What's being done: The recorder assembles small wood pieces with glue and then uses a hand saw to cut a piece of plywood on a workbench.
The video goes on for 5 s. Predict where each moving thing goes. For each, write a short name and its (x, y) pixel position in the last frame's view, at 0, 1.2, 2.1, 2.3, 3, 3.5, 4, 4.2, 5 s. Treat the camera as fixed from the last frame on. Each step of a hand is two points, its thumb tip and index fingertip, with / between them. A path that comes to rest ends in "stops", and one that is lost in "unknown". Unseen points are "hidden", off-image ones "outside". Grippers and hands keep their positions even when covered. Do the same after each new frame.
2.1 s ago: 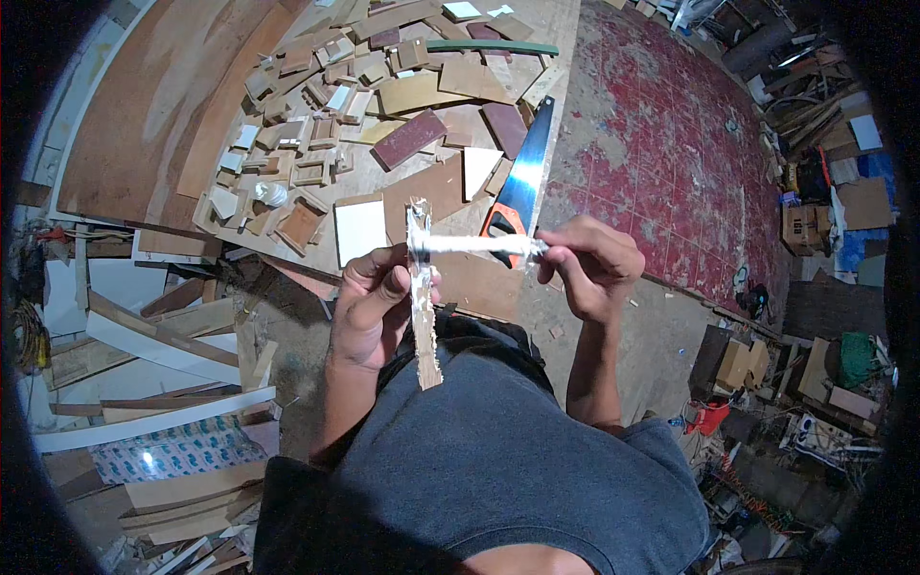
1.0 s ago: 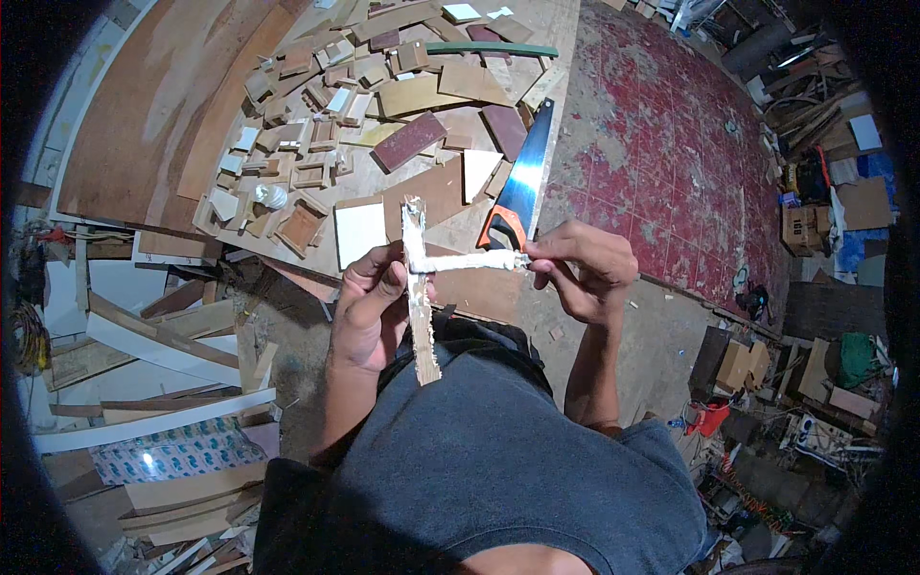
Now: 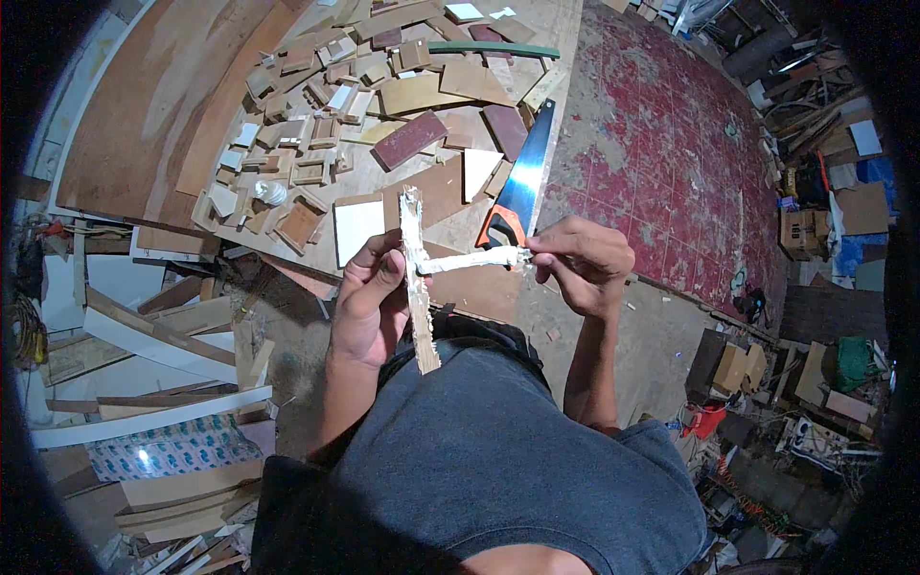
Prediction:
narrow glue-coated wood strip: (417, 280) (418, 284) (420, 300) (410, 297) (331, 294) (218, 313) (227, 326) (224, 325) (215, 320)
thin glue applicator stick: (476, 260) (478, 215) (455, 233) (458, 237) (423, 202) (267, 185) (271, 181) (273, 183) (283, 180)
left hand: (390, 257)/(398, 232) (390, 257)/(403, 238) (394, 271)/(411, 250) (385, 266)/(407, 250) (301, 271)/(323, 262) (200, 306)/(214, 294) (212, 323)/(221, 312) (210, 322)/(220, 311) (199, 320)/(207, 305)
right hand: (533, 249)/(532, 239) (539, 226)/(539, 217) (519, 252)/(517, 237) (521, 257)/(520, 245) (473, 224)/(471, 211) (282, 179)/(281, 176) (276, 182)/(278, 180) (275, 187)/(280, 183) (288, 171)/(301, 172)

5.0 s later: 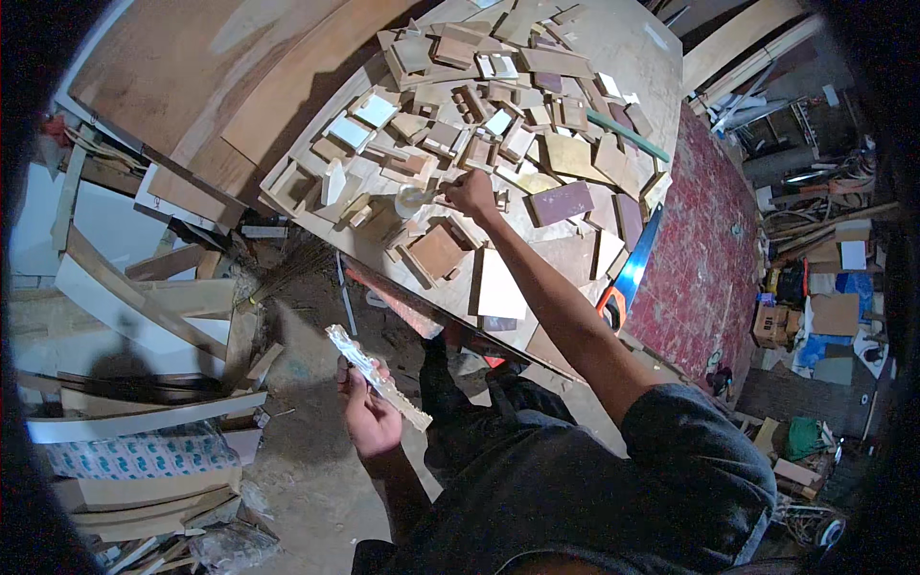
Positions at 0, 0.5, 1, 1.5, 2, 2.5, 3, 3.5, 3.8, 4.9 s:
narrow glue-coated wood strip: (377, 378) (474, 372) (676, 378) (704, 385) (706, 383) (703, 375) (710, 367) (711, 364) (708, 373) (692, 386)
thin glue applicator stick: (428, 194) (554, 277) (689, 373) (708, 396) (708, 380) (707, 369) (710, 368) (713, 365) (709, 368) (709, 386)
left hand: (348, 375)/(351, 350) (456, 364)/(455, 327) (683, 355)/(675, 335) (711, 363)/(706, 347) (716, 362)/(707, 343) (704, 366)/(699, 336) (707, 376)/(704, 349) (705, 377)/(710, 362) (701, 383)/(708, 371) (687, 396)/(691, 383)
right hand: (442, 188)/(455, 195) (599, 277)/(592, 283) (714, 375)/(715, 367) (726, 394)/(732, 388) (725, 382)/(732, 377) (727, 376)/(733, 368) (730, 374)/(736, 368) (722, 386)/(730, 386) (718, 389)/(726, 392) (719, 406)/(726, 408)

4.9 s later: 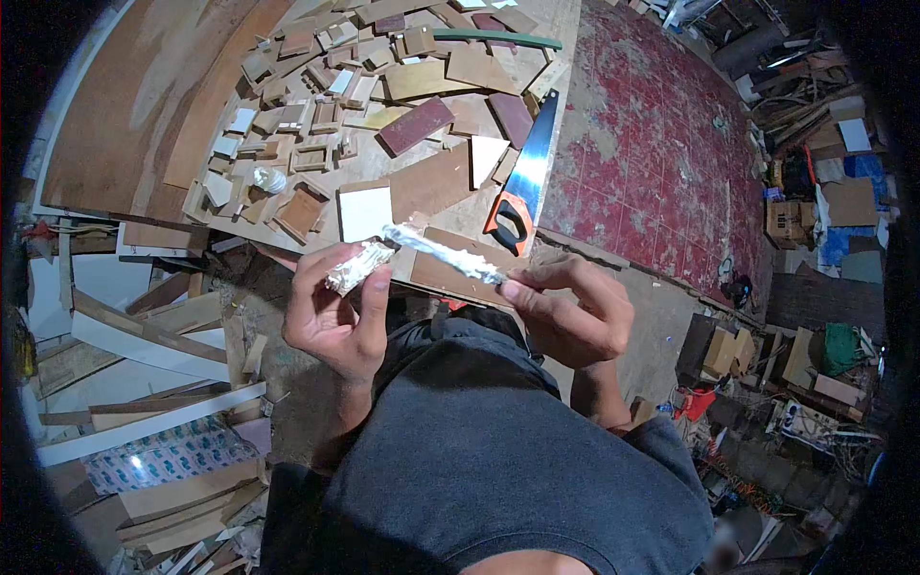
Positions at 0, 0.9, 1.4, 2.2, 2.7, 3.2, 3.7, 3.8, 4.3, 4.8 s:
narrow glue-coated wood strip: (371, 256) (402, 254) (425, 254) (452, 279) (461, 271) (464, 283) stops
thin glue applicator stick: (446, 254) (473, 270) (510, 255) (516, 292) (509, 272) (513, 260) (517, 282) (520, 281) (522, 278) (518, 250)
left hand: (378, 272)/(344, 249) (395, 277)/(367, 256) (414, 271)/(393, 239) (430, 269)/(437, 227) (432, 239)/(449, 213) (436, 244)/(460, 222) (430, 249)/(451, 225) (432, 259)/(451, 223) (426, 267)/(438, 224) (434, 266)/(444, 228)
right hand: (504, 290)/(522, 293) (524, 309)/(535, 306) (567, 278)/(579, 270) (570, 260)/(569, 263) (564, 267)/(571, 256) (573, 256)/(579, 245) (575, 278)/(583, 268) (576, 273)/(586, 262) (575, 268)/(582, 257) (578, 247)/(583, 240)

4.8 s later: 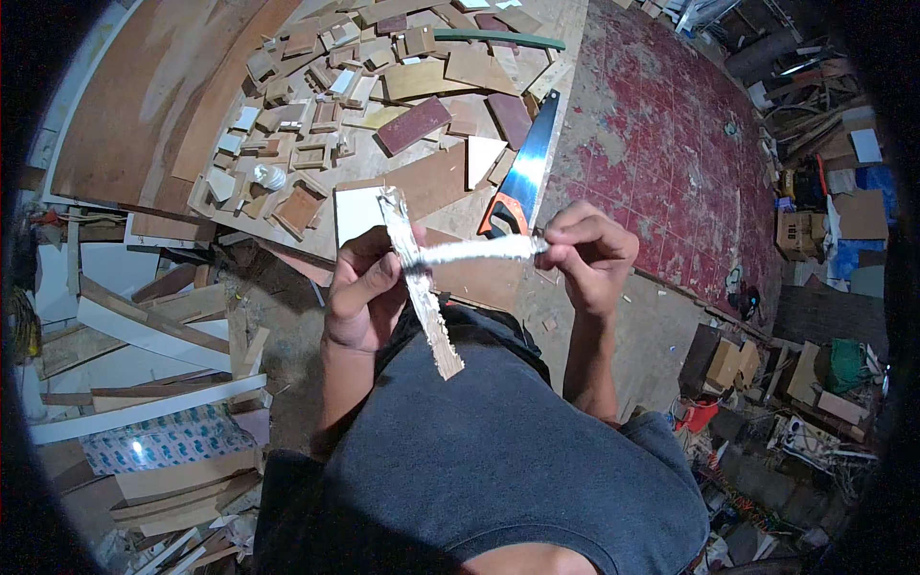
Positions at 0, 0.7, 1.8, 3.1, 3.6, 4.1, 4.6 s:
narrow glue-coated wood strip: (417, 283) (427, 286) (412, 294) (389, 250) (371, 222) (347, 215) (331, 225)
thin glue applicator stick: (477, 250) (478, 237) (463, 241) (449, 253) (438, 231) stops
left hand: (385, 264)/(402, 227) (405, 261)/(424, 241) (386, 267)/(398, 242) (361, 221)/(378, 196) (331, 205)/(340, 181) (297, 221)/(293, 187) (293, 249)/(284, 206)
right hand: (542, 248)/(547, 240) (542, 231)/(547, 223) (528, 248)/(537, 239) (511, 249)/(516, 237) (503, 250)/(511, 237) (496, 257)/(505, 247) (501, 240)/(502, 233)

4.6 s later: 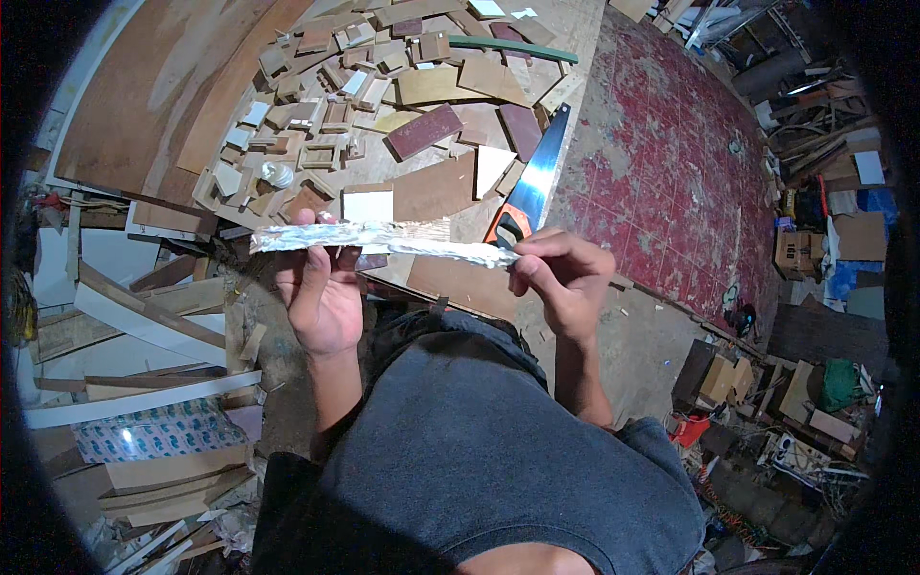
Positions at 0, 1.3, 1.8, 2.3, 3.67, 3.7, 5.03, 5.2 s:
narrow glue-coated wood strip: (349, 234) (324, 270) (260, 285) (217, 292) (223, 305) (222, 307) (343, 210) (364, 214)
thin glue applicator stick: (453, 252) (430, 271) (367, 256) (277, 159) (280, 164) (280, 165) (418, 226) (440, 242)
left hand: (310, 257)/(301, 212) (301, 290)/(290, 252) (236, 307)/(227, 280) (203, 310)/(195, 298) (211, 319)/(208, 311) (211, 320)/(207, 312) (313, 196)/(327, 175) (332, 196)/(347, 173)
right hand: (518, 259)/(519, 253) (491, 274)/(492, 265) (413, 248)/(414, 243) (288, 156)/(293, 150) (281, 155)/(284, 152) (283, 154)/(286, 152) (485, 208)/(480, 208) (501, 221)/(497, 224)

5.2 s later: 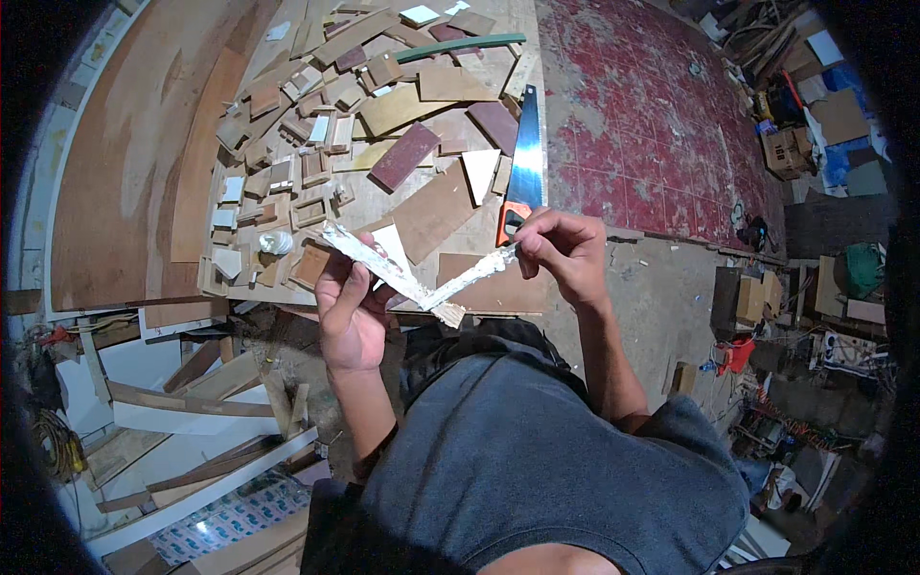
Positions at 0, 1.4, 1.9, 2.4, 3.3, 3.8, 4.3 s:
narrow glue-coated wood strip: (391, 273) (405, 317) (387, 341) (351, 329) (381, 290) (385, 286) (396, 299)
thin glue applicator stick: (471, 276) (503, 317) (484, 328) (487, 332) (489, 288) (499, 291) (494, 303)
left hand: (354, 266)/(359, 237) (371, 317)/(372, 279) (356, 345)/(352, 301) (315, 331)/(319, 295) (333, 277)/(346, 246) (343, 278)/(350, 243) (353, 285)/(366, 253)
right hand: (523, 238)/(520, 242) (536, 266)/(547, 279) (503, 263)/(532, 284) (512, 269)/(526, 282) (536, 241)/(535, 241) (547, 239)/(542, 240) (534, 258)/(534, 257)

